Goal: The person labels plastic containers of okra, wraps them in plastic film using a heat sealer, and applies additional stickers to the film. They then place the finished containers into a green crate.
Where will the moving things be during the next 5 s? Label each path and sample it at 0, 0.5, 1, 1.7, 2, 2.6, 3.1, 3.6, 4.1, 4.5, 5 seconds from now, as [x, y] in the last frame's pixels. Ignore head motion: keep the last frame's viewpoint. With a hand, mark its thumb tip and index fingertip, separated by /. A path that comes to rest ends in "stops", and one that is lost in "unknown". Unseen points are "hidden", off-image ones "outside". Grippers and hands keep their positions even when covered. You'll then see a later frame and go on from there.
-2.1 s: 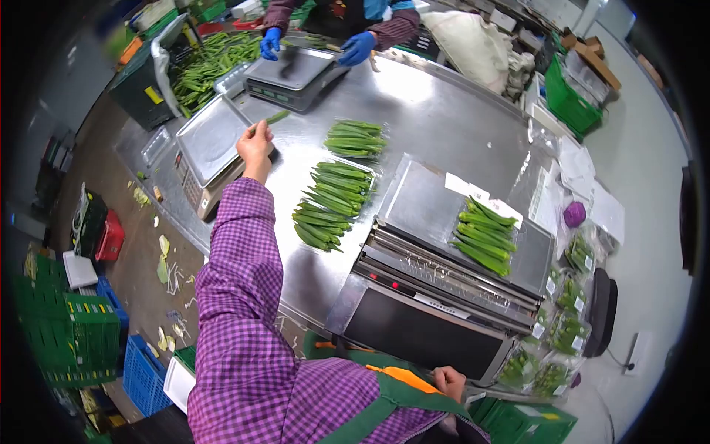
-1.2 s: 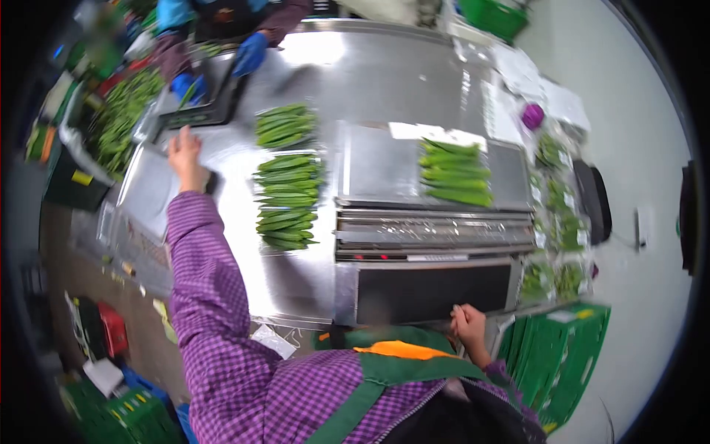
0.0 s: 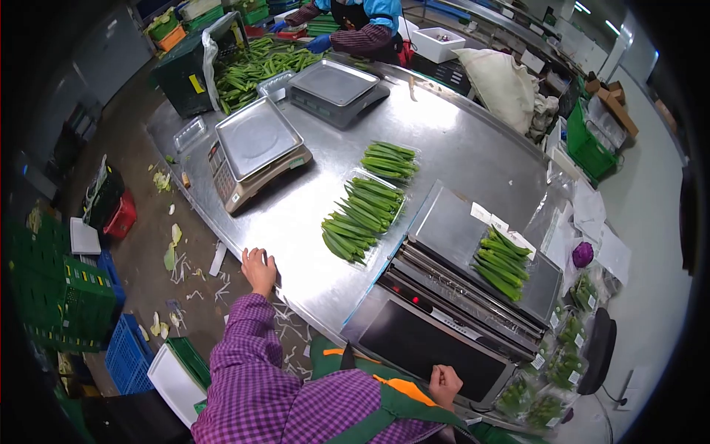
single okra pod: hidden hidden hidden hidden hidden hidden [331, 77] [471, 189] hidden hidden hidden
left hand: [270, 260]/[263, 253] [269, 258]/[263, 253] [269, 258]/[263, 253] [268, 248]/[262, 243] [286, 178]/[287, 174] [314, 125]/[307, 124] [337, 82]/[327, 94] [457, 199]/[459, 188] [491, 245]/[496, 234] [472, 257]/[471, 241] [439, 279]/[437, 267]
right hand: [437, 368]/[437, 370] [439, 365]/[438, 368] [439, 365]/[439, 367] [437, 365]/[438, 367] [439, 365]/[438, 367] [439, 364]/[439, 366] [443, 360]/[444, 362] [442, 360]/[444, 361] [498, 353]/[497, 351] [525, 295]/[527, 290] [519, 322]/[520, 322]

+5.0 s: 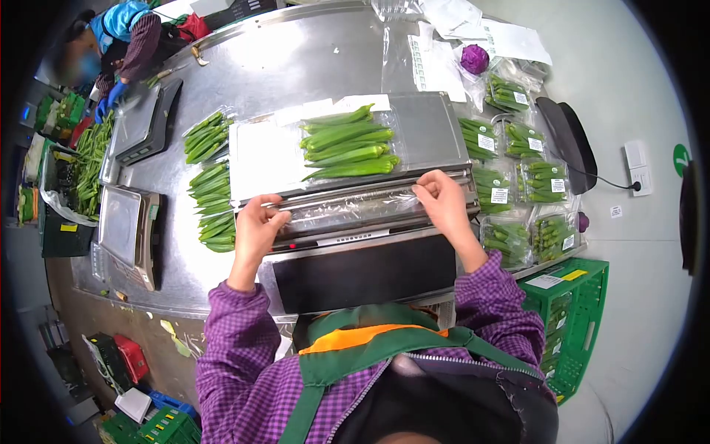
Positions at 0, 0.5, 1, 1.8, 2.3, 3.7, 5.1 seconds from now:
clear tray of okra: [348, 145] [348, 145] [353, 166] [366, 296] [374, 325] [493, 189] [493, 189]
clear tray of okra: [213, 194] [213, 194] [213, 194] [213, 194] [213, 194] [213, 194] [182, 179]
clear plastic wrapping film: [353, 205] [335, 101] [355, 186] [363, 293] [354, 197] stops
left hand: [282, 219]/[275, 207] [205, 102]/[219, 104] [292, 144]/[309, 161] [290, 288]/[299, 299] [371, 330]/[374, 330] [218, 261]/[217, 253] [161, 216]/[159, 207]
right hand: [417, 188]/[421, 187] [458, 64]/[436, 42] [404, 137]/[395, 150] [446, 260]/[441, 257] [414, 337]/[398, 327] [521, 186]/[524, 176] [215, 144]/[210, 136]

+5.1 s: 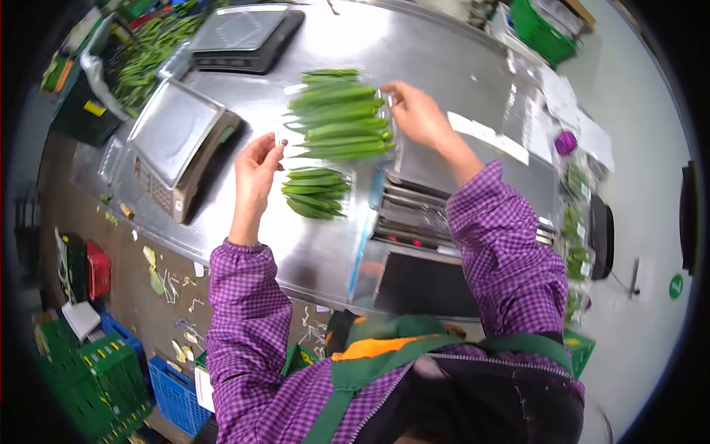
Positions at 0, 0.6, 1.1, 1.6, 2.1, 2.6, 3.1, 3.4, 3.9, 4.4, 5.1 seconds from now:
clear tray of okra: [339, 120] [501, 183] [510, 184] [510, 184] [512, 180] [482, 284] [467, 311] [433, 325] [463, 354] [577, 266] [559, 213]
clear plastic wrapping film: [452, 216] [452, 216] [454, 214] [490, 215] [467, 183] [456, 273] [442, 305] [464, 223] stops
left hand: [281, 146]/[277, 133] [463, 178]/[457, 159] [440, 221]/[427, 211] [494, 213]/[497, 211] [490, 138]/[479, 147] [457, 255]/[451, 265] [405, 291]/[406, 301] [398, 320]/[394, 326] [460, 345]/[461, 338] [538, 297]/[534, 274] [411, 231]/[406, 220]
right hand: [399, 109]/[388, 95] [535, 186]/[534, 177] [532, 243]/[538, 243] [597, 235]/[598, 228] [544, 171]/[533, 171] [521, 275]/[507, 283] [521, 300]/[516, 297] [467, 330]/[461, 325] [490, 358]/[474, 354] [584, 279]/[581, 269] [570, 223]/[572, 219]

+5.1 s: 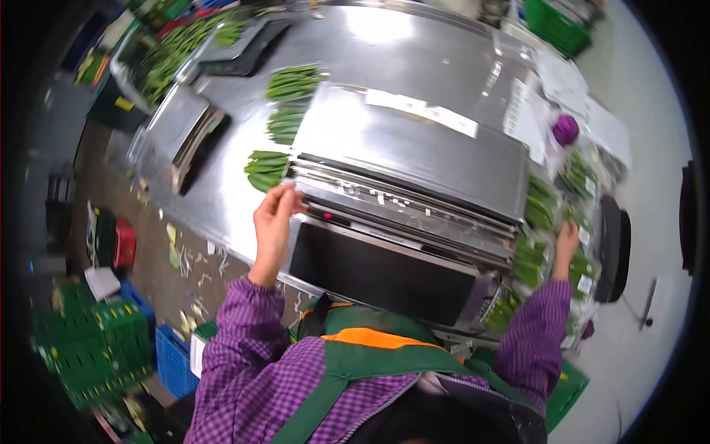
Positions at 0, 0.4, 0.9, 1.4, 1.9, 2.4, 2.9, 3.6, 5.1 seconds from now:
clear tray of okra: [267, 170] [267, 170] [252, 195] [217, 203] [385, 147] [431, 154] [434, 155] [433, 155] [363, 303]
clear plastic wrapping film: [402, 202] [402, 202] [402, 202] [402, 202] [402, 202] [402, 202] [409, 208] [427, 155] [407, 204]
left hand: [290, 193]/[294, 185] [236, 181]/[235, 175] [225, 211]/[227, 198] [190, 222]/[192, 205] [319, 158]/[325, 141] [376, 160]/[378, 141] [343, 197]/[342, 169] [410, 101]/[408, 103] [325, 297]/[325, 301]
right hand: [565, 223]/[569, 219] [491, 234]/[491, 222] [265, 206]/[276, 187] [250, 209]/[254, 181] [443, 163]/[440, 149] [480, 177]/[481, 169] [492, 226]/[490, 225] [484, 126]/[487, 116] [401, 323]/[401, 318]

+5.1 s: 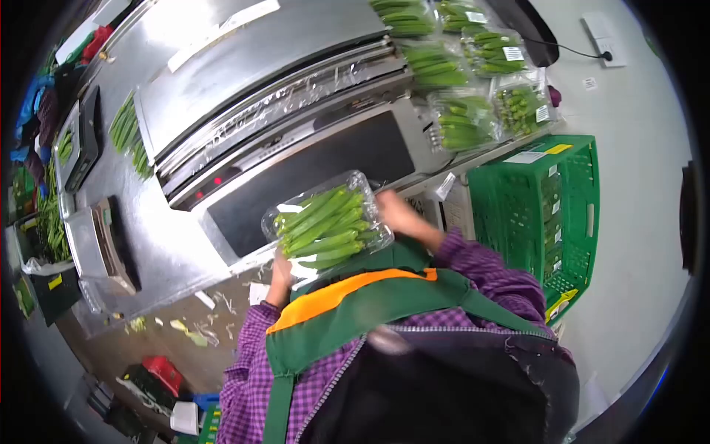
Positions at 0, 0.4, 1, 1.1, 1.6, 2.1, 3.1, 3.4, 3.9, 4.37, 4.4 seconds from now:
clear tray of okra: [325, 225] [347, 268] [427, 145] [472, 74] [463, 11] stops
clear tray of okra: [124, 124] [124, 124] [124, 124] [124, 124] [124, 124] [124, 124] [103, 124] [148, 74] [232, 55] stops
clear plastic wrapping film: [283, 111] [283, 111] [283, 111] [283, 111] [283, 111] [283, 111] [283, 111] [283, 111] [273, 116] [273, 128] [271, 125]
left hand: [294, 249]/[298, 253] [296, 239]/[296, 226] [369, 188]/[382, 170] [384, 175]/[389, 155] [348, 192]/[343, 183] [140, 208]/[138, 205] [98, 159]/[94, 153] [129, 124]/[125, 111] [170, 148]/[164, 145] [181, 184]/[187, 166] [177, 183]/[190, 166]
right hand: [367, 211]/[365, 208] [406, 249]/[370, 249] [489, 122]/[477, 107] [524, 69]/[515, 57] [489, 6]/[490, 4] outside [124, 87]/[125, 77] [195, 32]/[201, 18] [334, 51]/[346, 42] [329, 52]/[317, 55] [328, 46]/[313, 51]

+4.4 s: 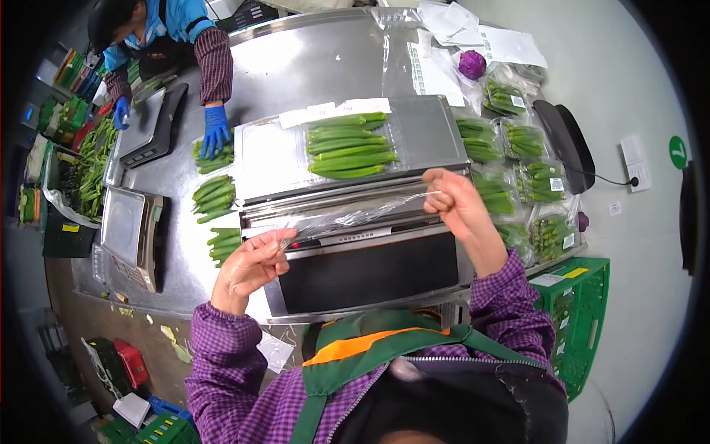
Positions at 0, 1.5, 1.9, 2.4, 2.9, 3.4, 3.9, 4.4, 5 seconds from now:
clear tray of okra: [349, 145] [370, 289] [376, 316] [400, 346] [207, 321] [180, 301] stops
clear tray of okra: [225, 244] [225, 244] [225, 244] [225, 244] [225, 244] [226, 253] [188, 274] [346, 145] [360, 145]
clear plastic wrapping film: [359, 216] [370, 289] [376, 316] [350, 201] [350, 201] [350, 201] [350, 201] [350, 201] [358, 205]
left hand: [279, 241]/[288, 228] [323, 291]/[332, 304] [300, 319]/[309, 328] [352, 335]/[357, 321] [169, 324]/[178, 319] [199, 249]/[200, 246] [162, 280]/[166, 277] [297, 160]/[297, 148] [288, 222]/[278, 219]
right hand: [436, 181]/[424, 180] [418, 270]/[417, 276] [451, 289]/[445, 290] [412, 343]/[398, 342] [287, 326]/[284, 320] [228, 271]/[246, 237] [215, 288]/[219, 251] [395, 140]/[395, 119] [428, 196]/[442, 193]

